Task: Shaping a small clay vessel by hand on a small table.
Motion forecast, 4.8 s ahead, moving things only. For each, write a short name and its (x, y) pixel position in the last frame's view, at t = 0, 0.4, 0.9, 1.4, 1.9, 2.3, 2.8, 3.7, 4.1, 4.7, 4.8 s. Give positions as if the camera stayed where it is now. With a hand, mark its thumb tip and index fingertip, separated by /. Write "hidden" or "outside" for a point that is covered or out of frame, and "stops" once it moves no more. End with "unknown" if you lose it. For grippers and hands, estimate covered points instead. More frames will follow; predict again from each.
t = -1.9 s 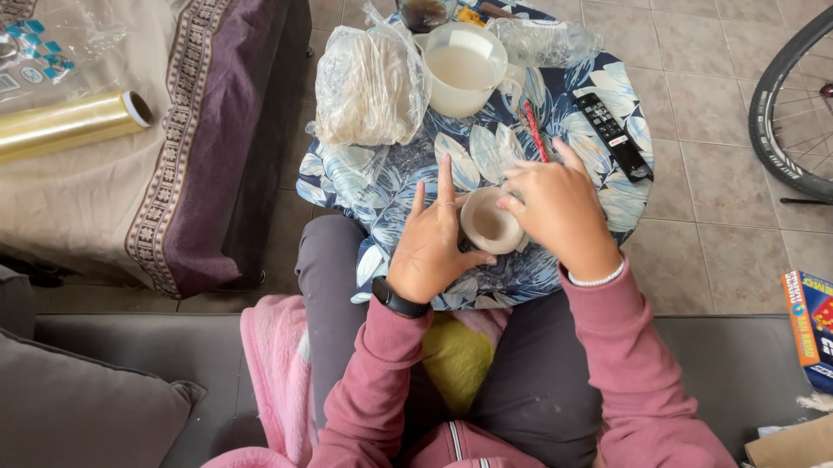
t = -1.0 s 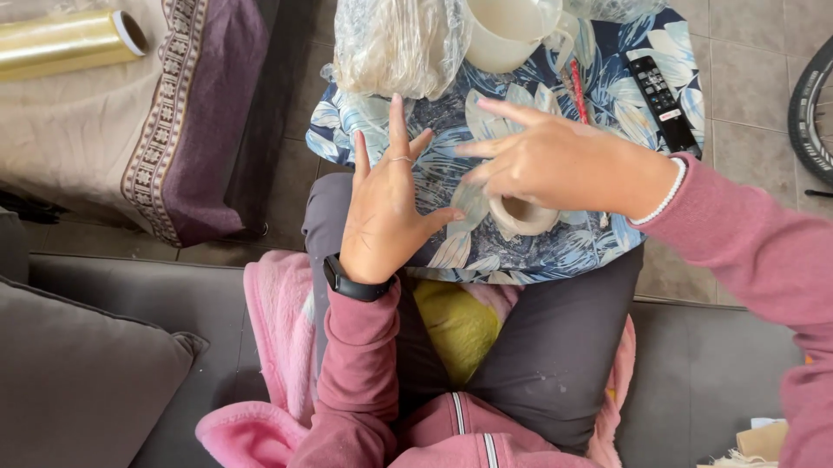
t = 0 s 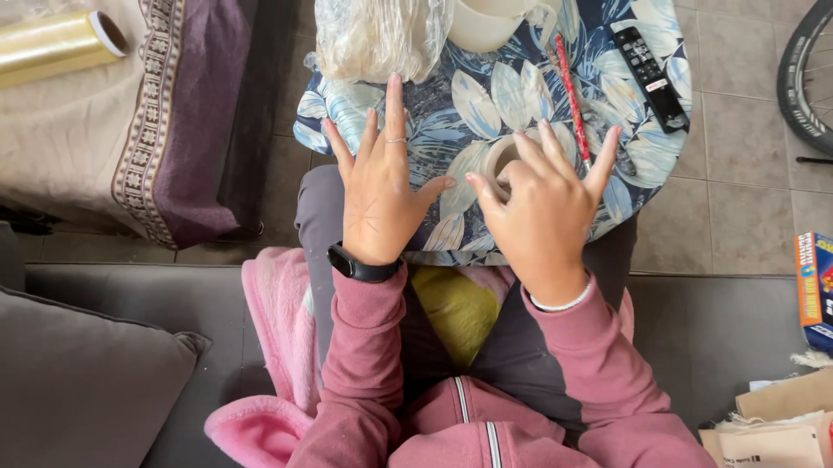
small beige clay pot: (515, 169) (511, 173) (512, 178) (504, 185) stops
left hand: (448, 188)/(393, 85) (443, 188)/(406, 93) (437, 185)/(416, 97) (467, 229)/(473, 127) (487, 229)/(480, 122) (481, 222)/(483, 138) (485, 221)/(475, 131) (489, 234)/(474, 120) (487, 228)/(470, 120) (479, 233)/(457, 122) (475, 223)/(445, 118)
right hand: (476, 174)/(505, 196) (479, 192)/(500, 201) (520, 215)/(510, 201) (554, 138)/(510, 145) (533, 264)/(510, 211) (508, 239)/(479, 197) (512, 216)/(472, 174) (566, 216)/(526, 169) (526, 211)/(485, 166) (535, 178)/(532, 142) (518, 178)/(506, 136)

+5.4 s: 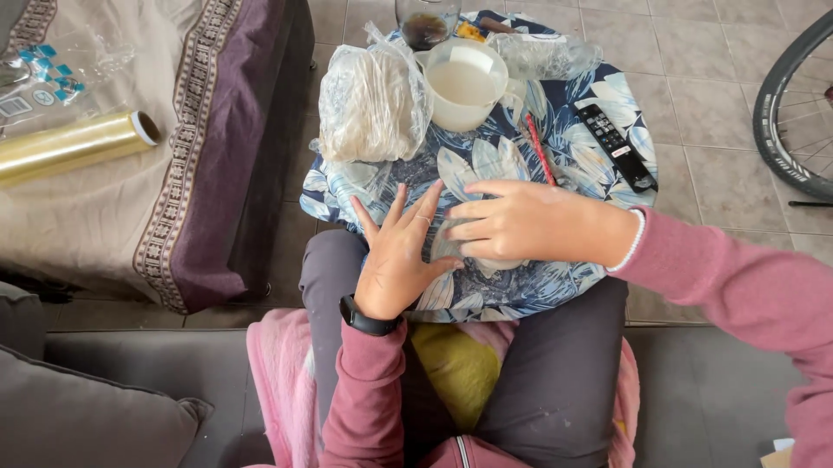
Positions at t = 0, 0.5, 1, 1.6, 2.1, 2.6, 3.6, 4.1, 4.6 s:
left hand: (457, 267)/(440, 182) (472, 288)/(430, 174) (508, 281)/(480, 188) (522, 275)/(468, 170) (513, 280)/(464, 169) (481, 266)/(450, 171) (478, 273)/(455, 183) (495, 294)/(451, 183) (508, 277)/(479, 195)
right hand: (475, 247)/(463, 245) (477, 233)/(476, 219) (504, 208)/(514, 200) (500, 211)/(529, 217) (516, 224)/(542, 231) (459, 235)/(489, 234) (531, 234)/(506, 237) (517, 219)/(506, 227) (498, 266)/(483, 247)

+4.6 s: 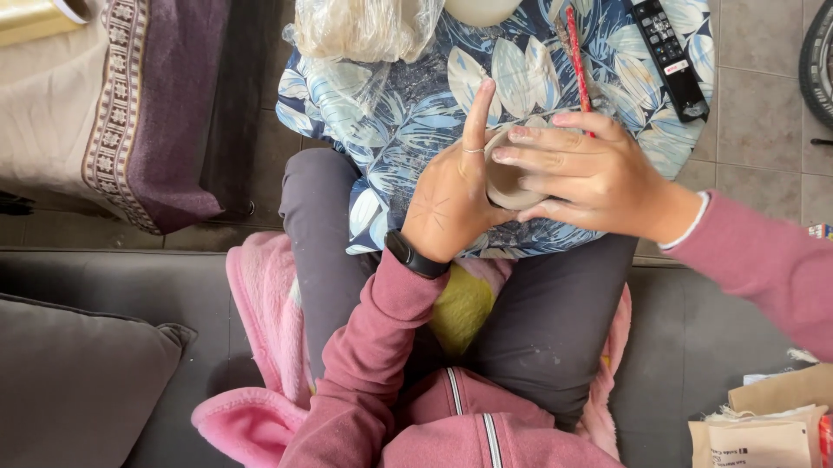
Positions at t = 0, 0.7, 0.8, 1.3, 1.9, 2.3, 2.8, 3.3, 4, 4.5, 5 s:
left hand: (527, 213)/(508, 109) (501, 215)/(497, 99) (495, 214)/(493, 102) (503, 221)/(477, 87) (508, 218)/(452, 78) (502, 211)/(444, 79) (504, 214)/(445, 80) (507, 213)/(440, 70) (515, 217)/(450, 78) (512, 213)/(445, 81) (509, 222)/(463, 78)
right hand: (520, 200)/(506, 177) (510, 211)/(484, 175) (501, 215)/(478, 182) (533, 223)/(519, 180) (550, 182)/(506, 118) (516, 236)/(479, 183) (558, 242)/(531, 190) (543, 171)/(504, 121) (554, 271)/(524, 199) (536, 199)/(493, 136) (575, 264)/(536, 209)

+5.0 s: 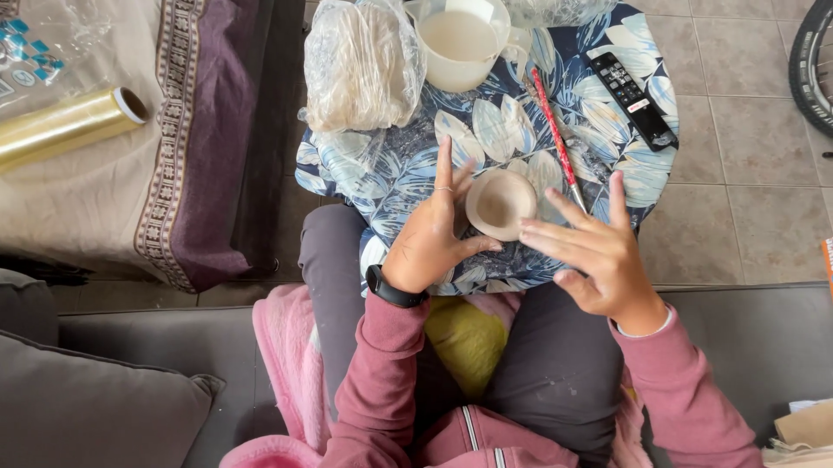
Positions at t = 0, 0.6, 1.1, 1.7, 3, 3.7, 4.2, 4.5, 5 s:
left hand: (499, 252)/(438, 135) (474, 238)/(456, 158) (480, 237)/(453, 154) (457, 203)/(441, 145) (366, 183)/(391, 121) (363, 184)/(394, 125) (362, 188)/(403, 134) (356, 200)/(404, 128) (337, 201)/(385, 123)
right hand: (556, 282)/(519, 237) (479, 241)/(502, 189) (489, 248)/(507, 197) (547, 178)/(523, 131) (501, 263)/(500, 240) (472, 188)/(477, 166) (505, 262)/(500, 252) (558, 181)/(527, 184) (454, 267)/(447, 184)

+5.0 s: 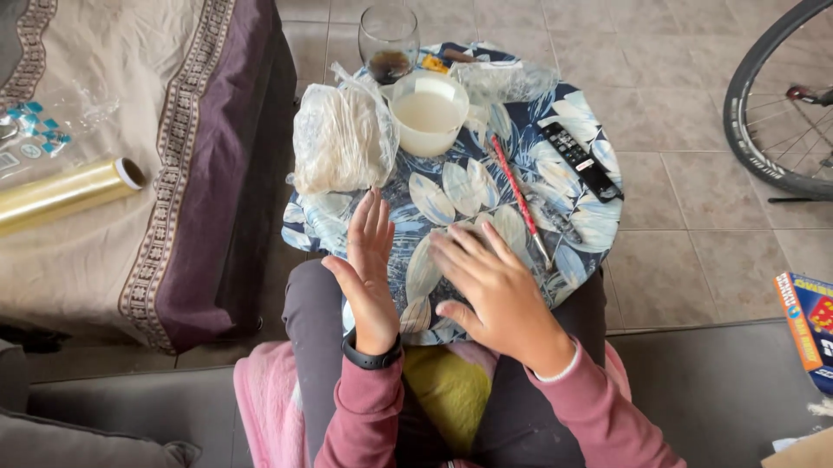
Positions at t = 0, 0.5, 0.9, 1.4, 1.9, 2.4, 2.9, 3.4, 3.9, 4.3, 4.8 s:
left hand: (328, 259)/(370, 193) (326, 259)/(367, 194) (329, 256)/(372, 195) (333, 257)/(380, 201) (337, 253)/(384, 199) (337, 253)/(383, 201) (343, 252)/(389, 201) (359, 250)/(400, 203) (427, 244)/(446, 203) (444, 248)/(449, 210) (439, 249)/(436, 207)
right hand: (431, 316)/(424, 243) (494, 295)/(482, 240) (430, 280)/(423, 232) (463, 338)/(450, 282) (496, 275)/(478, 233) (433, 317)/(418, 265) (515, 349)/(484, 289) (518, 284)/(479, 234) (459, 339)/(433, 266) (483, 292)/(473, 259) (474, 242)/(456, 224)

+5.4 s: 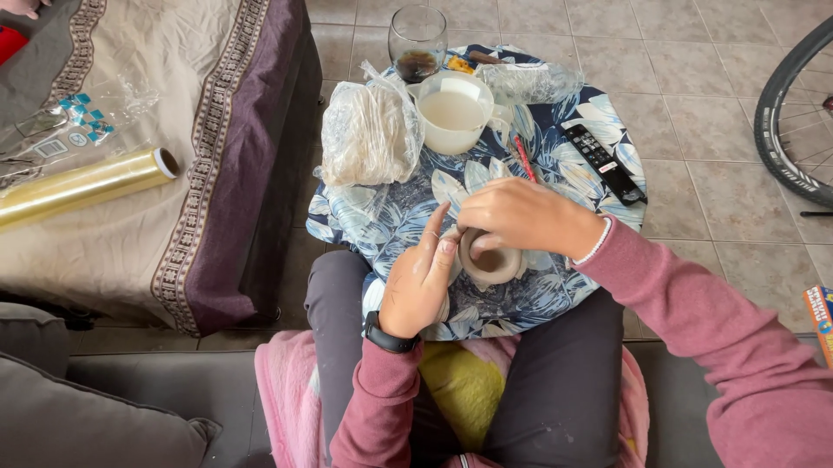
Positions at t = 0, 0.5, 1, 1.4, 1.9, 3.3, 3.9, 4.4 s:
left hand: (449, 240)/(448, 198) (452, 243)/(454, 199) (454, 243)/(458, 207) (444, 240)/(442, 201) (446, 239)/(445, 200) (409, 231)/(428, 196) (441, 238)/(429, 201) (434, 237)/(437, 203)
right hand: (478, 246)/(461, 225) (478, 234)/(476, 225) (506, 240)/(519, 233) (499, 231)/(503, 202) (437, 305)/(448, 245) (484, 333)/(452, 281) (527, 251)/(481, 226) (503, 352)/(484, 285)

